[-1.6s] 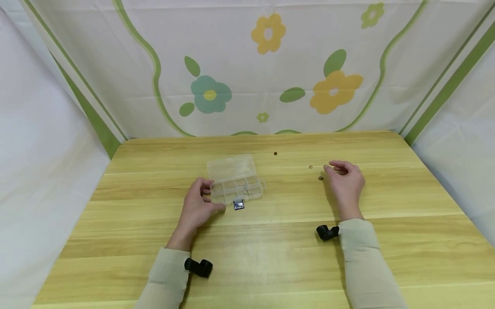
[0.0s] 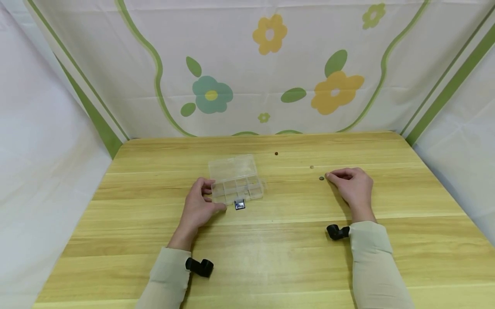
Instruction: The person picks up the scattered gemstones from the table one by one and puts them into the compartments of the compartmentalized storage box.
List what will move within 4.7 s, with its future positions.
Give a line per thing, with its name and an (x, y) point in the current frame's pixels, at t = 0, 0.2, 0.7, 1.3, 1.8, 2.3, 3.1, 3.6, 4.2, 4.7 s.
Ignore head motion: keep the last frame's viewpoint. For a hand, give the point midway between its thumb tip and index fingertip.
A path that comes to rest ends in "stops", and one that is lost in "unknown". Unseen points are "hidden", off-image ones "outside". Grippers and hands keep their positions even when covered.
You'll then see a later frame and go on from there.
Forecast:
small clear gemstone: (326, 175) (326, 175) (327, 175) (326, 175) (327, 175) (327, 169) (309, 168) (285, 174) (280, 175) (263, 178)
right hand: (332, 174) (332, 174) (332, 174) (332, 174) (332, 174) (332, 169) (313, 168) (289, 174) (282, 175) (265, 178)

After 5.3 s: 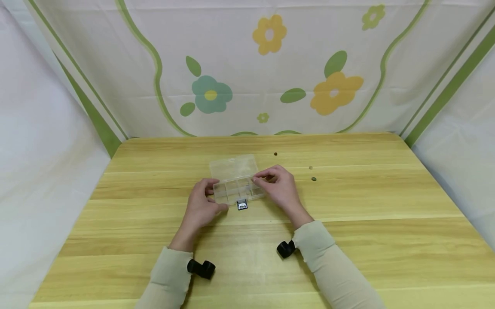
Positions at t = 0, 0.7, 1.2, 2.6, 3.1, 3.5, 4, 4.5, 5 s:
small clear gemstone: (252, 179) (241, 183) (235, 187) (235, 188) hidden hidden hidden hidden hidden
right hand: (254, 179) (241, 183) (235, 186) (235, 187) (239, 184) (255, 177) (287, 165) (304, 164) (323, 162)

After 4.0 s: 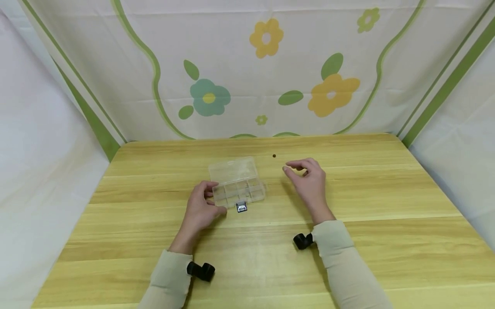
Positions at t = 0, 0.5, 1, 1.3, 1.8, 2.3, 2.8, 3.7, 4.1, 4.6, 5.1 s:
dark green gemstone: (312, 180) (312, 180) (312, 180) (312, 180) (312, 180) (312, 180) (312, 179) (311, 179) (311, 175) (305, 174) (297, 175)
right hand: (286, 167) (303, 165) (321, 163) (325, 165) (317, 171) (316, 177) (315, 179) (315, 178) (315, 174) (309, 173) (300, 174)

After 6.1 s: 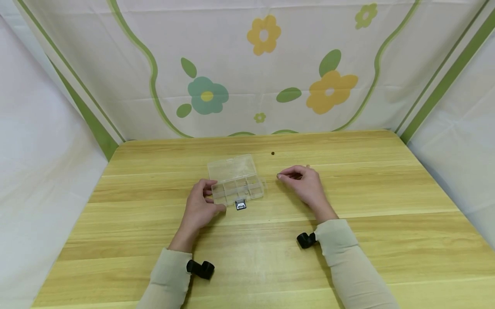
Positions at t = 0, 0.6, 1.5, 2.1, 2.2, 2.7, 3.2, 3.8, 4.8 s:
dark green gemstone: (278, 176) (268, 179) (248, 186) (235, 195) stops
right hand: (280, 176) (269, 180) (248, 187) (235, 196) (235, 197) (235, 196) (236, 195) (255, 180) (290, 168)

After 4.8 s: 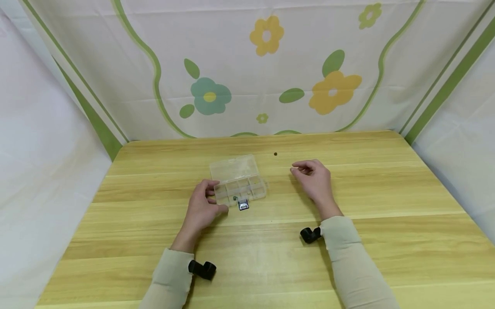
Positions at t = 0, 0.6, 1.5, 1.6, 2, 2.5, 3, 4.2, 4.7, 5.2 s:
pale amber gemstone: (310, 167) (310, 167) (310, 167) (310, 167) (309, 168) (304, 168) (297, 168) (270, 176) (266, 178) (261, 180)
right hand: (293, 168) (309, 165) (314, 166) (313, 166) (312, 168) (308, 167) (300, 168) (272, 176) (266, 179) (262, 181)

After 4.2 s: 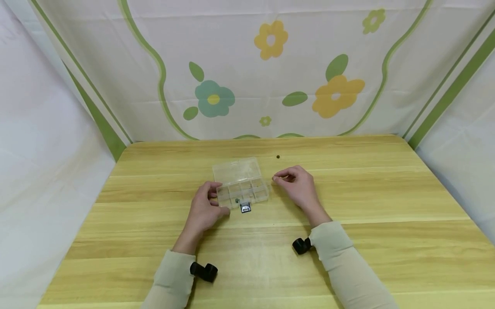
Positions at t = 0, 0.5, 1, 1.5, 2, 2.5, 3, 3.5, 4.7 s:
pale amber gemstone: (273, 179) (268, 181) (264, 183) (261, 183) (251, 185) (241, 189) (229, 198) (229, 200) hidden
right hand: (275, 178) (269, 181) (265, 184) (261, 183) (250, 186) (241, 191) (229, 199) stops

